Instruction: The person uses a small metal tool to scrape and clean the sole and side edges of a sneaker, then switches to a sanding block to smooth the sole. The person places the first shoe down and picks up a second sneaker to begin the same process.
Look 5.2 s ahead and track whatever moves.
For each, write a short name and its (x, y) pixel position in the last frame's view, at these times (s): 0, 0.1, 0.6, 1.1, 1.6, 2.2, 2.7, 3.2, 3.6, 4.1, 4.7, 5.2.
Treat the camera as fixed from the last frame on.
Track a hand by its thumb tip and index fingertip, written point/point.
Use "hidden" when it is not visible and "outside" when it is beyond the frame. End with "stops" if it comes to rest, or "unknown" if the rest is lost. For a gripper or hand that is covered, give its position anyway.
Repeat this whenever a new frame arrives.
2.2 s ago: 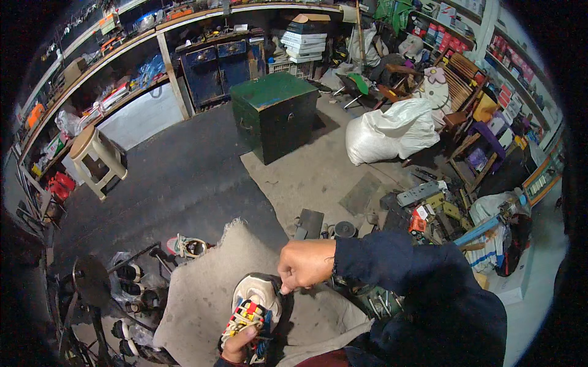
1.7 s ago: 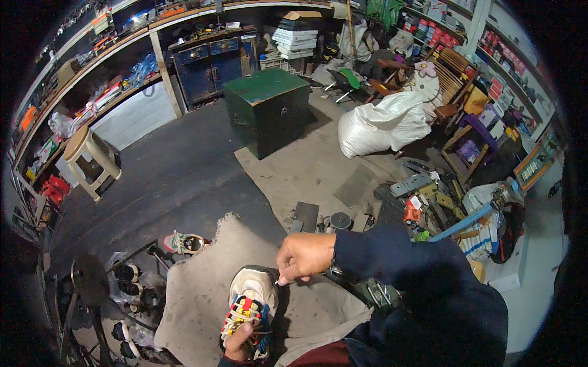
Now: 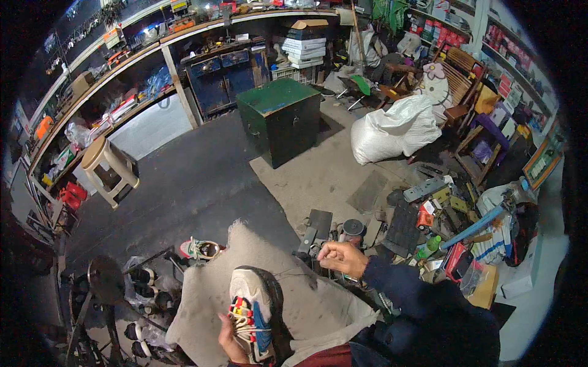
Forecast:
small metal awl: (322, 258) (315, 267) (314, 254) (260, 263) (264, 266) (285, 293) (283, 296) (298, 273) (296, 278) (285, 283) (291, 268) (303, 262)
left hand: (211, 313)/(235, 301) (214, 311)/(237, 299) (219, 315)/(245, 307) (209, 365)/(220, 359) outside (261, 290)/(249, 266) (267, 284)/(257, 271) (274, 291)/(255, 265) (273, 294)/(255, 268) (262, 289)/(260, 283) (256, 274)/(252, 269) (241, 355)/(234, 341)
right hand: (312, 267)/(311, 260) (317, 273)/(290, 254) (301, 267)/(313, 263) (244, 287)/(265, 272) (246, 286)/(266, 273) (272, 304)/(282, 304) (275, 303)/(293, 303) (296, 277)/(295, 271) (298, 280)/(294, 284) (291, 288)/(283, 281) (284, 275)/(284, 268) (293, 269)/(301, 275)

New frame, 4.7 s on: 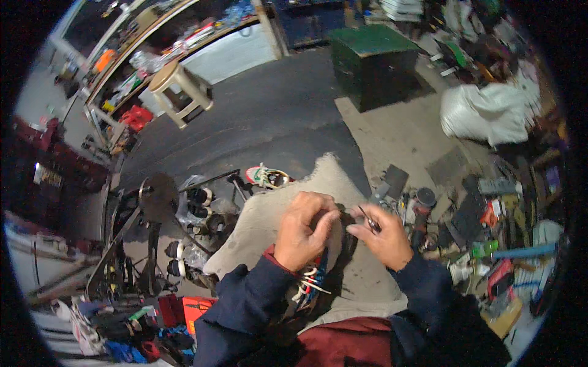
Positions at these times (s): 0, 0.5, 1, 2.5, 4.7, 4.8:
white sneaker with blue, red and yellow accents: (317, 268) (318, 264) (322, 258) (304, 269) (316, 260) (316, 260)
small metal awl: (368, 219) (385, 217) (372, 227) (354, 232) (342, 243) (342, 242)
left hand: (333, 217)/(331, 210) (283, 299)/(281, 282) (236, 301)/(255, 309) (238, 325)/(254, 340) (324, 251)/(323, 195) (326, 251)/(325, 195)
right hand: (359, 225)/(361, 218) (374, 221)/(378, 230) (352, 232)/(362, 235) (329, 245)/(356, 243) (363, 258)/(342, 238) (364, 256)/(343, 239)

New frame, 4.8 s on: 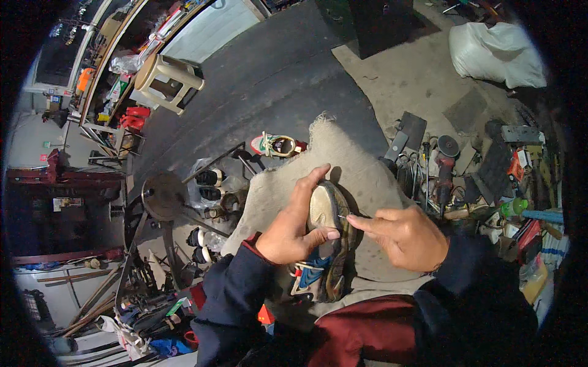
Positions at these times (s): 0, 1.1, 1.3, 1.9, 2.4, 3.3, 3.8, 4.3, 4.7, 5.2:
white sneaker with blue, red and yellow accents: (324, 246) (331, 254) (336, 250) (335, 251) (332, 242) (335, 235) (344, 221) (342, 220) (339, 223) (338, 230)
small metal awl: (352, 221) (360, 217) (361, 218) (365, 211) (377, 204) (395, 192) (389, 171) (378, 185) (378, 173) (421, 170)
left hand: (335, 233)/(326, 168) (348, 229)/(344, 178) (352, 226)/(347, 177) (346, 224)/(338, 172) (296, 291)/(292, 280) (338, 255)/(352, 228) (361, 242)/(373, 203) (349, 231)/(369, 198) (337, 229)/(353, 194) (335, 238)/(350, 209)
right hand: (380, 235)/(353, 218) (393, 232)/(360, 215) (389, 227)/(360, 216) (370, 214)/(362, 209) (379, 204)/(370, 197) (394, 191)/(394, 188) (392, 172)/(397, 167) (377, 188)/(378, 184) (372, 190)/(383, 171) (415, 164)/(424, 162)

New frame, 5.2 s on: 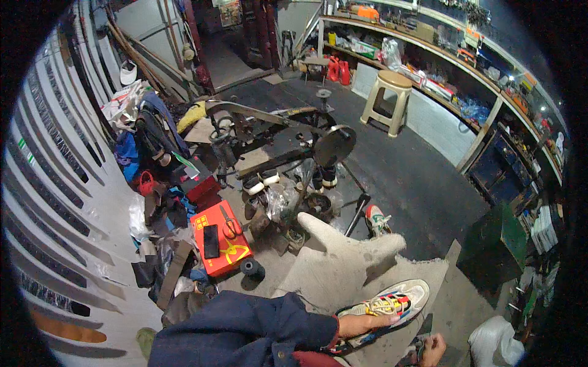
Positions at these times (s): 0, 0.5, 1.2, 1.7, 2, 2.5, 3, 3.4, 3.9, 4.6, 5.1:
white sneaker with blue, red and yellow accents: (383, 313) (384, 312) (363, 309) (368, 307) (369, 308) (381, 312) (380, 310) (377, 307) (373, 306) (369, 308) (376, 309)
small metal awl: (425, 340) (444, 364) (419, 306) (413, 303) (414, 302) (409, 300) (444, 303) (438, 310) (411, 306) (401, 310) (416, 306)
left hand: (397, 316)/(401, 313) (393, 305)/(398, 309) (301, 262)/(301, 287) (194, 243)/(194, 245) (306, 248)/(306, 242) (402, 289)/(412, 287) (409, 276)/(411, 273) (369, 279)/(376, 263) (302, 274)/(305, 288) (249, 299)/(247, 314) (271, 239)/(271, 230)
right hand: (429, 335)/(430, 339) (475, 357)/(465, 355) (397, 303)/(412, 308) (399, 301)/(411, 302) (408, 301)/(409, 301) (408, 312)/(407, 302) (435, 295)/(430, 297) (434, 302)/(428, 307) (402, 301)/(406, 307) (396, 302)/(401, 306) (407, 303)/(410, 303)

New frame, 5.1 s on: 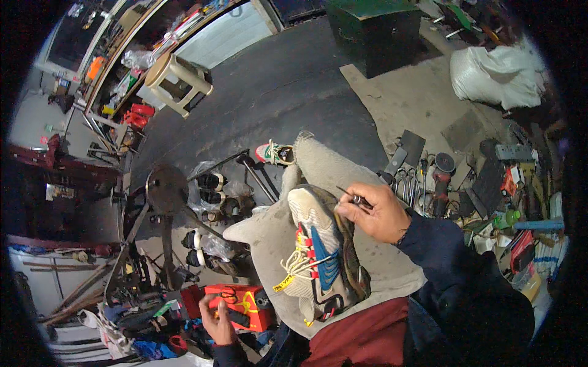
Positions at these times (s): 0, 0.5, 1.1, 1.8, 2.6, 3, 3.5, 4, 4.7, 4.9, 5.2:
white sneaker with blue, red and yellow accents: (322, 256) (325, 254) (327, 251) (317, 245) (323, 252) (326, 253) (325, 242) stops
small metal awl: (355, 198) (350, 222) (346, 218) (336, 211) (352, 206) (369, 205) (357, 192) (341, 183) (349, 200) (370, 194) (402, 184)
left hand: (221, 300)/(215, 294) (331, 234)/(296, 174) (337, 232)/(305, 177) (340, 227)/(309, 175) (296, 304)/(289, 293) (277, 312)/(285, 311) (314, 271)/(326, 245) (324, 252)/(338, 231) (312, 256)/(327, 233) (313, 256)/(329, 235) (306, 255)/(315, 240)
right hand: (342, 211)/(347, 203) (362, 234)/(342, 211) (370, 230)/(340, 210) (350, 213)/(337, 211) (358, 212)/(352, 205) (360, 214)/(360, 203) (353, 209)/(361, 206) (339, 205)/(348, 193) (340, 223)/(351, 195) (346, 213)/(373, 189) (404, 198)/(392, 179)

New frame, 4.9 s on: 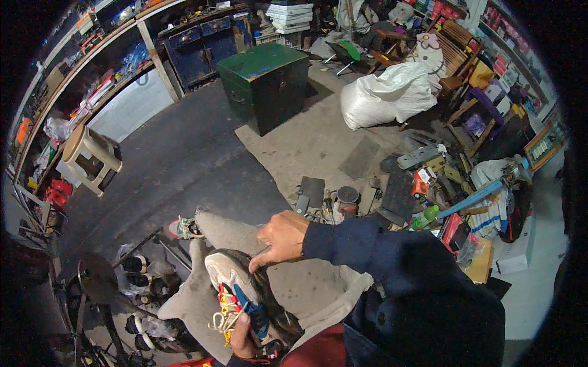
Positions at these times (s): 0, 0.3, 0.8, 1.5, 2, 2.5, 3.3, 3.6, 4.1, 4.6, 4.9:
small metal awl: (274, 250) (300, 234) (281, 242) (254, 253) (266, 259) (257, 265) (278, 249) (257, 247) (267, 266) (262, 278) (264, 278)
left hand: (241, 316)/(251, 294) (237, 316)/(241, 301) (232, 311)/(243, 295) outside (195, 361)/(184, 353) (237, 290)/(233, 284) (209, 268)/(209, 267) (196, 314)/(192, 306) outside outside outside
right hand: (258, 272)/(278, 244) (304, 245)/(291, 231) (331, 218)/(335, 234) (248, 286)/(256, 258) (261, 274)/(262, 266) (269, 273)/(255, 263) (259, 255)/(268, 255) (248, 263)/(257, 266) (255, 280)/(264, 273) (252, 284)/(260, 277) (253, 284)/(260, 278)

